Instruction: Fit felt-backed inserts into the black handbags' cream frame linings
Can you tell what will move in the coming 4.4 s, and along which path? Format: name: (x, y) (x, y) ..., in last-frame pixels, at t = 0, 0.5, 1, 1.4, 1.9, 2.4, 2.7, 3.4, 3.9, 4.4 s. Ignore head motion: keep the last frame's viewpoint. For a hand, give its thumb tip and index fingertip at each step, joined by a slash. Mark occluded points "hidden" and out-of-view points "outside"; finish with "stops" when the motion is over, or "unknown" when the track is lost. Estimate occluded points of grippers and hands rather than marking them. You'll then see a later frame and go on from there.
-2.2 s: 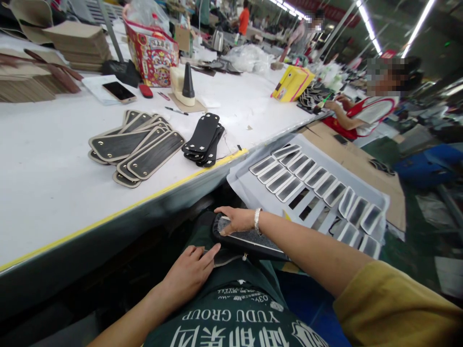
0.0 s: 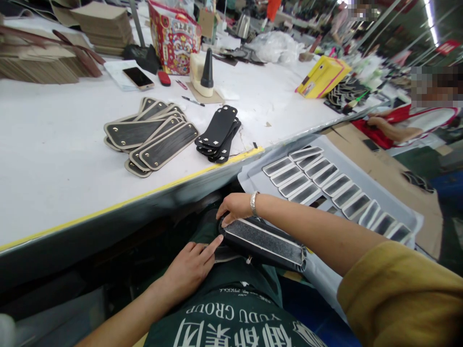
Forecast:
left hand: (205, 262)/(211, 258) (204, 264)/(211, 259) (203, 262)/(211, 257) (210, 259)/(214, 258) (209, 258)/(215, 255) (211, 255)/(216, 252) (212, 258)/(215, 257) (211, 259)/(216, 257) (213, 253)/(218, 253) (214, 252)/(218, 252)
right hand: (223, 226)/(216, 220) (224, 228)/(220, 227) (230, 222)/(222, 202) (237, 221)/(232, 211) (227, 218)/(226, 217) (227, 219)/(225, 212) (233, 222)/(227, 211) (231, 214)/(228, 213) stops

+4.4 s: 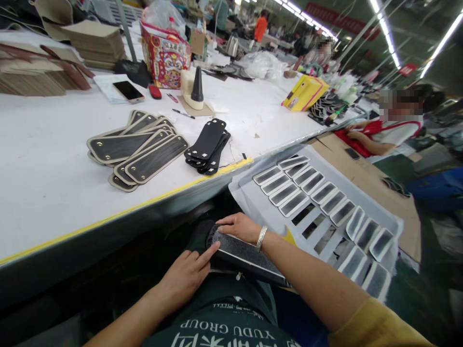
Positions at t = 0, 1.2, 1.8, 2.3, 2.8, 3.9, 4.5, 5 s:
black studded insert panel: (222, 267) (222, 267) (222, 267) (222, 267) (222, 267) (218, 293) (229, 297) (232, 316)
left hand: (202, 268)/(206, 268) (201, 270)/(203, 271) (201, 268)/(205, 268) (199, 270)/(203, 270) (201, 286)/(205, 285) (210, 302)/(217, 300) (213, 293)/(218, 289) (221, 238)/(218, 228)
right hand: (219, 229)/(215, 225) (221, 228)/(218, 224) (222, 230)/(215, 224) (216, 228)/(214, 227) (217, 234)/(214, 222) (225, 334)/(215, 287) (269, 316)/(263, 316) (289, 322)/(280, 323)

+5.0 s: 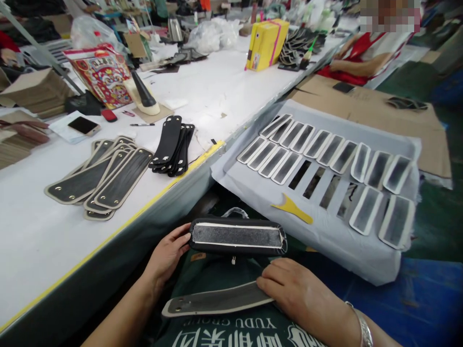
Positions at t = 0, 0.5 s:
right hand: (267, 291)/(260, 295) (273, 279)/(265, 282)

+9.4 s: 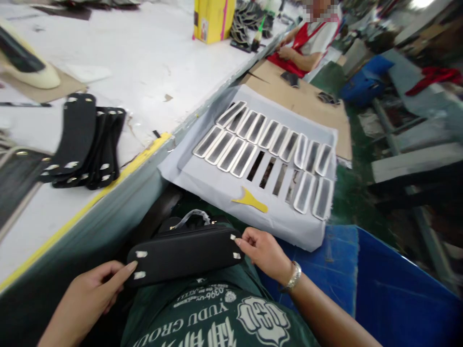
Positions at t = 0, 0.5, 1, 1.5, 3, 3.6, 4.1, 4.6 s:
black handbag with cream-edged base: (192, 231) (192, 231) (202, 259) (198, 255) (190, 254) (187, 245) (188, 244) (194, 239)
black studded insert panel: (187, 255) (198, 251) (186, 257) (191, 257) (200, 264) (193, 260) (193, 259) (192, 251)
left hand: (140, 263)/(131, 281) (104, 266)/(103, 277) (148, 289)/(145, 264) (186, 279)/(184, 259) (234, 266)/(243, 247) (232, 264)/(240, 245) (233, 261)/(240, 244) (234, 259)/(233, 242)
right hand: (240, 240)/(249, 250) (233, 243)/(245, 252) (231, 245)/(243, 255) (237, 243)/(247, 253) (253, 253)/(257, 260) (248, 251)/(255, 259) (247, 242)/(254, 252) (241, 241)/(241, 233)

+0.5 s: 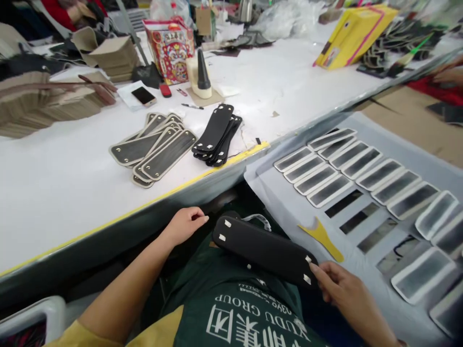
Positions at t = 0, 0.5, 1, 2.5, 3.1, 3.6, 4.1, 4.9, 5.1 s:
black handbag with cream-edged base: (259, 262) (260, 261) (258, 255) (263, 253) (258, 243) (258, 242) (252, 239) (263, 253) (261, 251)
black studded insert panel: (265, 251) (261, 248) (263, 250) (276, 261) (268, 254) (267, 254) (260, 247) (259, 247) (256, 246)
left hand: (209, 219)/(203, 225) (227, 252)/(230, 233) (256, 266)/(258, 248) (303, 286)/(319, 275) (300, 282)/(315, 270) (303, 281)/(316, 270) (310, 279)/(311, 263) (263, 260)/(263, 237) (263, 259)/(266, 236)
right hand: (309, 264)/(317, 282) (309, 265)/(318, 282) (315, 267)/(322, 283) (332, 289)/(332, 299) (322, 283)/(329, 296) (323, 273)/(328, 290) (315, 268)/(311, 261) (288, 260)/(295, 241) (262, 267)/(264, 235)

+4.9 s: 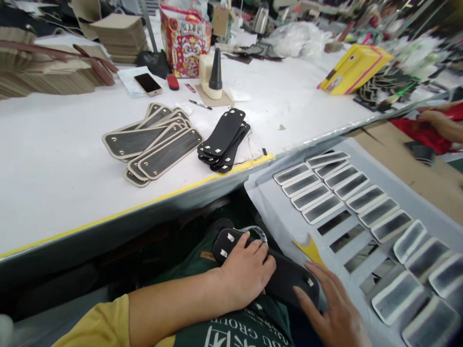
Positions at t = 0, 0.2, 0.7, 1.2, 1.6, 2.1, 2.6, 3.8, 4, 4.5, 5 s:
black handbag with cream-edged base: (264, 272) (262, 269) (255, 263) (257, 264) (259, 266) (257, 266) (256, 267) (264, 267) (260, 266) (258, 275) (259, 278)
black studded insert panel: (266, 269) (262, 267) (258, 261) (260, 262) (262, 264) (259, 263) (259, 265) (266, 263) (262, 263) (262, 266) (263, 270)
left hand: (271, 284)/(271, 258) (270, 283)/(274, 257) (225, 261)/(236, 242) (223, 262)/(236, 234) (214, 248)/(215, 241) (214, 245)/(214, 239) (222, 251)/(214, 241) (235, 268)/(241, 253) (234, 270)/(239, 253) (227, 269)/(236, 255) (224, 269)/(236, 255)
right hand: (299, 289)/(305, 266) (268, 291)/(272, 256) (270, 287)/(273, 255) (240, 270)/(240, 242) (241, 269)/(240, 242) (239, 268)/(239, 242) (239, 269)/(238, 242) (262, 283)/(271, 250) (262, 284)/(271, 251) (259, 285)/(268, 253) (247, 278)/(256, 248)

